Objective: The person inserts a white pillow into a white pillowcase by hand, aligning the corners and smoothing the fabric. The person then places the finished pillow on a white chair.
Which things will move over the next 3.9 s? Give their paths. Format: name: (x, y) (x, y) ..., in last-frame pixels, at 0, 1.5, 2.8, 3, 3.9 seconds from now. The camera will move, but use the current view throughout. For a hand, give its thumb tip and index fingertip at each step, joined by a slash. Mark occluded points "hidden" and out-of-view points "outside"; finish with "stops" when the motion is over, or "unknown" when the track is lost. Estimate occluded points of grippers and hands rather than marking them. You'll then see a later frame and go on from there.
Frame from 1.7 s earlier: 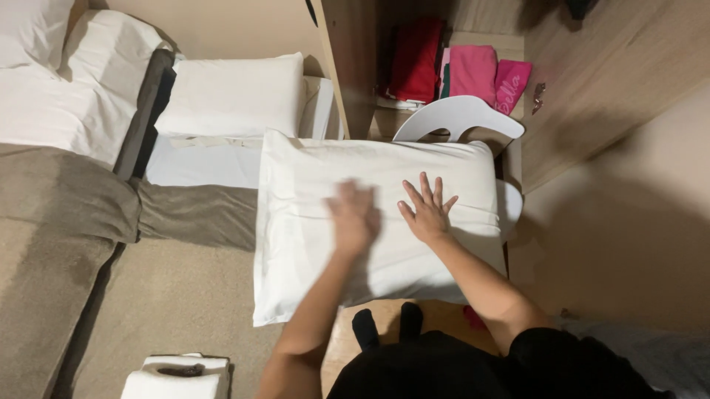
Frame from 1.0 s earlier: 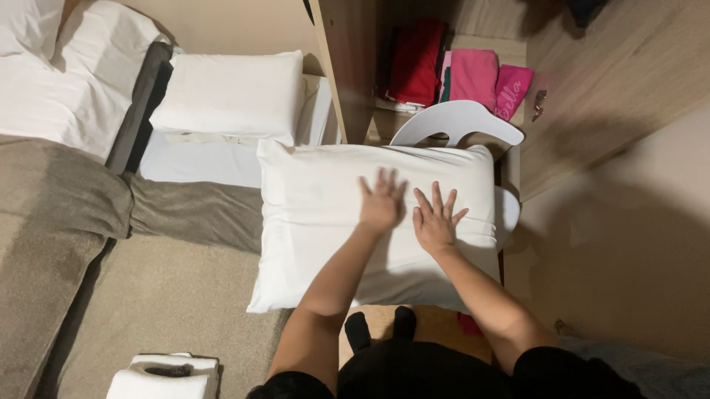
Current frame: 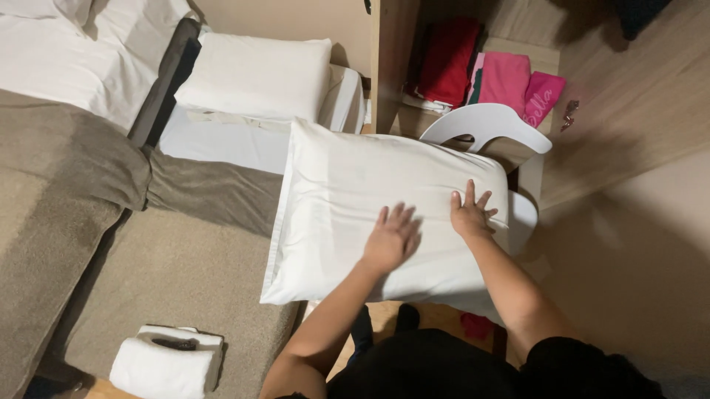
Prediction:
left hand: (412, 235)/(415, 217) (398, 266)/(399, 280) (389, 289)/(395, 292) (429, 292)/(438, 268) (387, 269)/(371, 270)
right hand: (456, 193)/(472, 184) (466, 205)/(462, 173) (437, 226)/(454, 212) (435, 225)/(455, 211) (449, 211)/(467, 200)

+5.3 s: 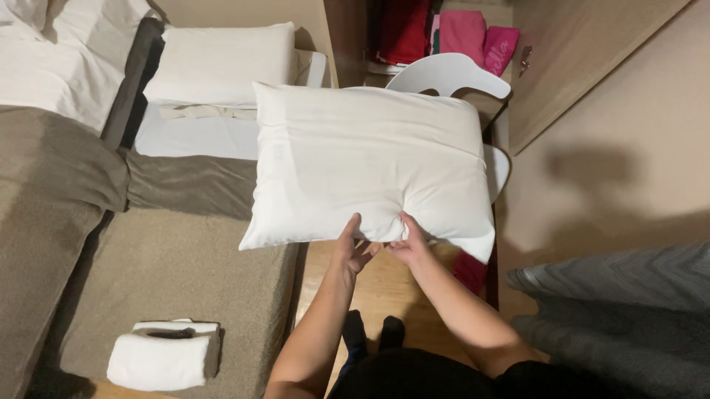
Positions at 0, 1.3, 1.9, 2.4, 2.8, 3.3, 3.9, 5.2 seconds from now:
white pillow in white pillowcase: (372, 168) (382, 185) (285, 202) (219, 185) (179, 163) (171, 129) (155, 85) (145, 18)
left hand: (358, 213)/(360, 223) (350, 195)/(347, 185) (265, 170)/(265, 158) (186, 149)/(190, 140) (165, 156)/(160, 140) (141, 112)/(140, 111) (118, 70)/(127, 75) (124, 42)/(141, 44)
right hand: (399, 210)/(397, 221) (403, 215)/(400, 210) (351, 226)/(345, 217) (293, 211)/(289, 203) (260, 191)/(255, 188) (248, 155)/(243, 155) (230, 111)/(226, 115) (209, 59)/(210, 64)

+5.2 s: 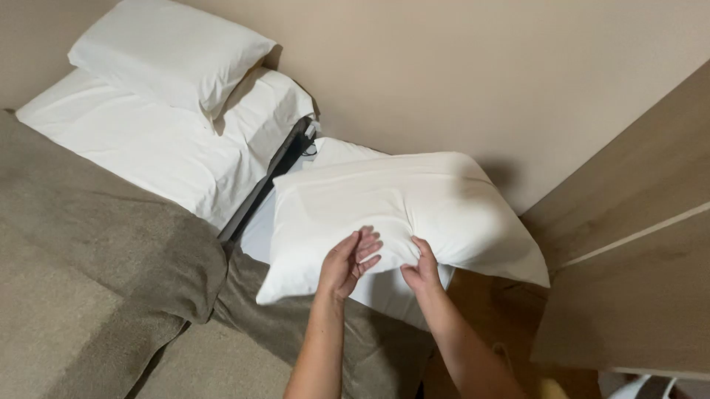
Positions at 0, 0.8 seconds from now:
left hand: (356, 231)/(369, 231) (362, 212)/(361, 211)
right hand: (410, 237)/(404, 236) (390, 219)/(391, 217)

